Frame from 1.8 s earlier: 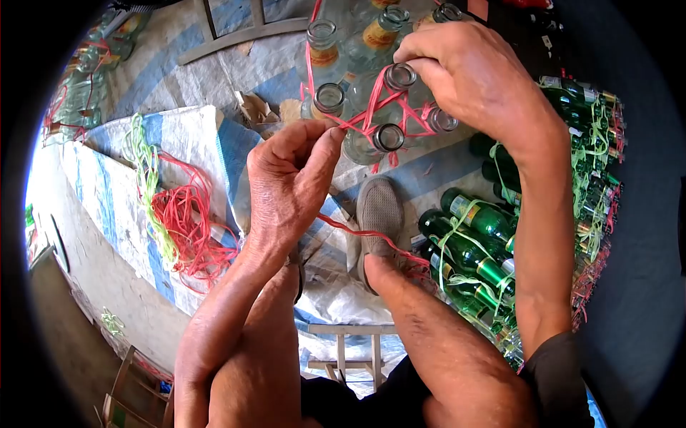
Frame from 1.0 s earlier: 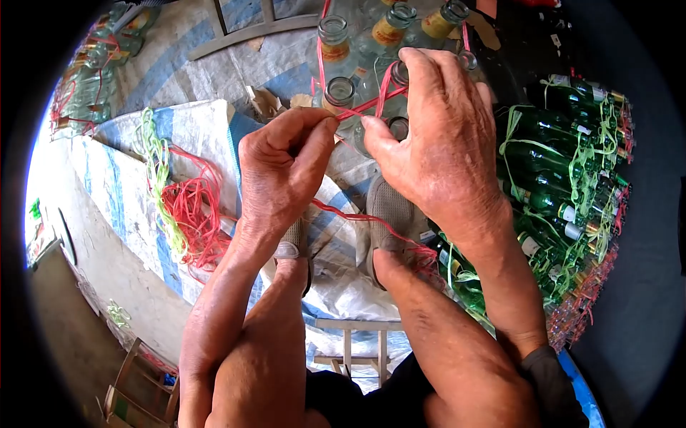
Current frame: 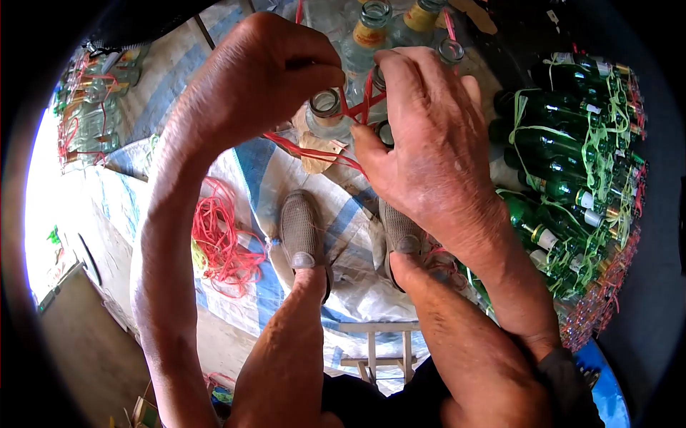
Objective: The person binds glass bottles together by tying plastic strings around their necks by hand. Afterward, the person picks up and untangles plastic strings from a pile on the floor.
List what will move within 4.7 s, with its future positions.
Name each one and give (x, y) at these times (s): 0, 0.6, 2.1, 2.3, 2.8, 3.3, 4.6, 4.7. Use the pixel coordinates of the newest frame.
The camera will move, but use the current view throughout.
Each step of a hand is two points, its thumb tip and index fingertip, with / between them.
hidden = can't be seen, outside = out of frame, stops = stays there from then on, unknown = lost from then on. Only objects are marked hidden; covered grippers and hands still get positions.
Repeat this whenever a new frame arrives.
bundle of clear glass bottles: (370, 66) (370, 66) (379, 100) (379, 109) (363, 105) stops
red plastic string: (342, 91) (316, 88) (377, 177) (388, 186) (378, 187) (367, 173) stops
left hand: (331, 77)/(323, 72) (308, 87)/(299, 81) (372, 180)/(370, 184) (382, 190)/(384, 187) (369, 191)/(375, 180) (367, 176)/(366, 181) (372, 170)/(371, 182) (372, 172)/(370, 181)
right hand: (371, 121)/(385, 79) (370, 125)/(383, 65) (442, 174)/(442, 147) (453, 177)/(450, 148) (468, 171)/(439, 140) (408, 158)/(380, 158) (417, 153)/(412, 145) (425, 151)/(422, 143)

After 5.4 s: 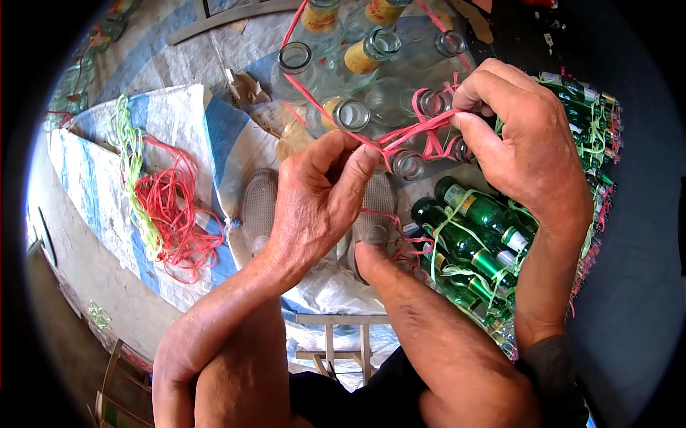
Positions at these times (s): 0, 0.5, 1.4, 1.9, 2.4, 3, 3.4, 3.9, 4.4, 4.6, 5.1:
bundle of clear glass bottles: (382, 77) (382, 77) (382, 77) (382, 77) (382, 77) (382, 77) (382, 77) (377, 78) (377, 83) (384, 95) (384, 92)
red plastic string: (379, 147) (380, 147) (369, 146) (348, 136) (343, 129) (340, 129) (339, 127) (338, 128) (359, 157) (392, 178) (390, 176)
left hand: (376, 150)/(370, 157) (377, 149)/(373, 152) (360, 150)/(360, 152) (336, 147)/(333, 138) (326, 137)/(332, 86) (323, 135)/(333, 87) (322, 134)/(335, 86) (315, 132)/(334, 87) (336, 159)/(351, 111) (362, 182)/(380, 141) (369, 177)/(379, 140)
right hand: (472, 116)/(476, 105) (472, 101)/(469, 91) (440, 82)/(432, 83) (445, 134)/(434, 93) (448, 137)/(435, 94) (383, 190)/(399, 151) (433, 174)/(459, 139) (427, 163)/(448, 132) (460, 150)/(470, 122) (483, 137)/(484, 105) (451, 180)/(458, 117)

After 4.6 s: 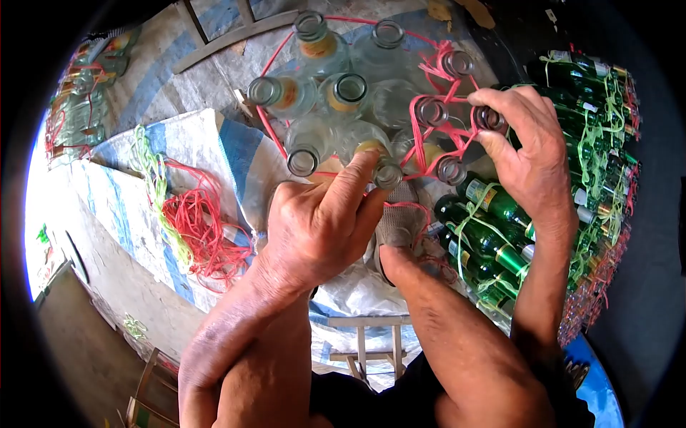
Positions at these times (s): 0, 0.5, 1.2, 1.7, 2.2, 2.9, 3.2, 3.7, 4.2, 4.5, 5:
red plastic string: (392, 184) (391, 182) (377, 177) (408, 142) (391, 138) (375, 136) (368, 138) (340, 172) (344, 171) (347, 167) (335, 165)
left hand: (365, 191)/(374, 150) (370, 185)/(374, 148) (357, 199)/(364, 186) (392, 139)/(388, 131) (374, 125)/(371, 120) (364, 131)/(352, 131) (356, 144)/(358, 138) (325, 189)/(330, 171) (338, 180)/(343, 176) (339, 172)/(345, 171) (335, 168)/(340, 170)
right hand: (486, 129)/(478, 96) (451, 181)/(442, 116) (426, 168)/(424, 104) (421, 172)/(425, 109) (418, 174)/(426, 113) (416, 162)/(422, 108) (417, 158)/(422, 109) (417, 160)/(420, 111) (417, 165)/(406, 116) (417, 164)/(392, 136) (385, 152)/(349, 148)

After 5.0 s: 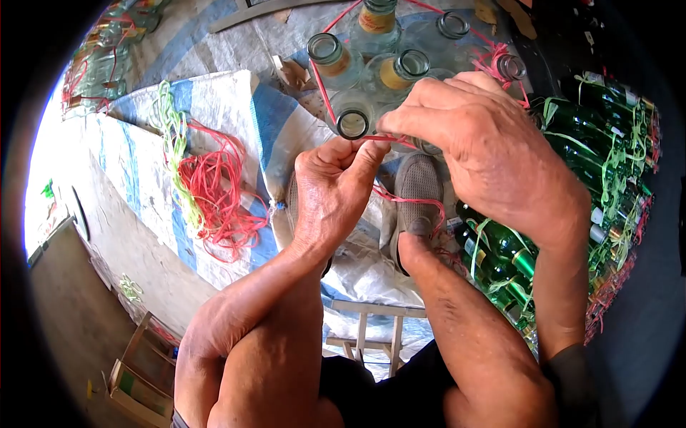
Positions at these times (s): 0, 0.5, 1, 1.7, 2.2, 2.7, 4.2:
red plastic string: (386, 139) (380, 138) (380, 135) (394, 135) (401, 131) (403, 130) (396, 129)
left hand: (382, 144)/(384, 147) (377, 137)/(380, 151) (378, 137)/(383, 154) (394, 142)/(399, 155) (403, 141)/(405, 152) (403, 140)/(408, 150) (397, 139)/(401, 160)
right hand: (444, 134)/(409, 123) (451, 128)/(395, 126) (427, 135)/(406, 123) (449, 120)/(437, 105) (463, 81)/(455, 72) (453, 55)/(435, 45) (422, 22)/(413, 21)

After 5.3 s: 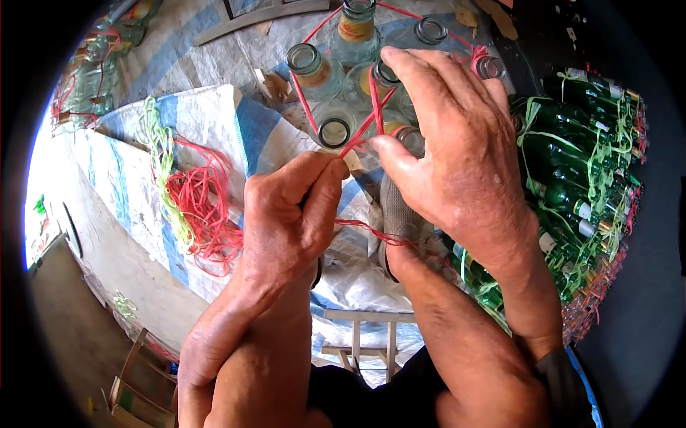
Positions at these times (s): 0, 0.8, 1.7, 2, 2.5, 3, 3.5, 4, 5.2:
red plastic string: (343, 156) (352, 110) (320, 110) (322, 111) (323, 111) (307, 117) (310, 111) (311, 107) (325, 107)
left hand: (336, 167)/(341, 169) (337, 104)/(335, 101) (320, 107)/(310, 107) (319, 112)/(320, 111) (318, 110)/(322, 112) (301, 117)/(311, 119) (306, 112)/(312, 112) (321, 97)/(319, 109) (329, 100)/(328, 95)
right hand: (392, 134)/(395, 58) (401, 136)/(397, 59) (406, 147)/(413, 73) (416, 182)/(425, 129) (449, 182)/(460, 157) (456, 128)/(449, 96) (369, 104)/(338, 96) (353, 101)/(321, 95) (391, 95)/(404, 81)

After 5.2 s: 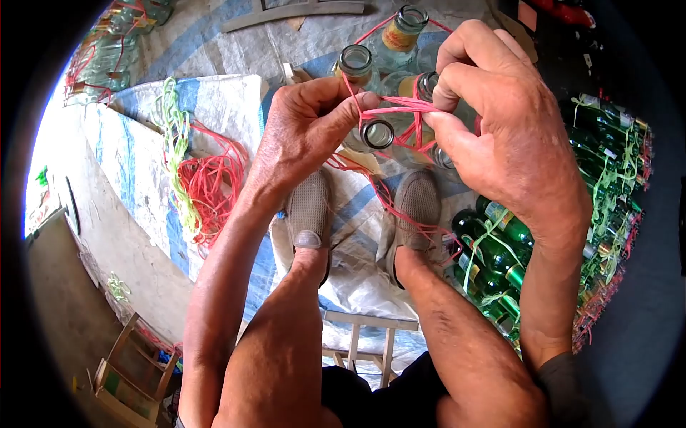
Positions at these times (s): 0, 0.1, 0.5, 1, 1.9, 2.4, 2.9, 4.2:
bundle of clear glass bottles: (431, 98) (431, 98) (431, 98) (431, 98) (431, 98) (431, 98) (431, 98) (443, 109)
red plastic string: (370, 110) (370, 110) (367, 110) (368, 108) (367, 106) (366, 107) (361, 104) (393, 191)
left hand: (370, 104)/(366, 99) (372, 104)/(369, 100) (369, 104)/(369, 107) (371, 102)/(369, 106) (375, 105)/(376, 102) (367, 105)/(363, 101) (352, 97)/(342, 54) (371, 191)/(378, 155)
right hand: (440, 109)/(456, 100) (446, 111)/(459, 103) (465, 101)/(476, 96) (471, 94)/(476, 85) (459, 61)/(462, 56) (464, 60)/(477, 59) (464, 181)/(481, 158) (530, 127)/(530, 98)

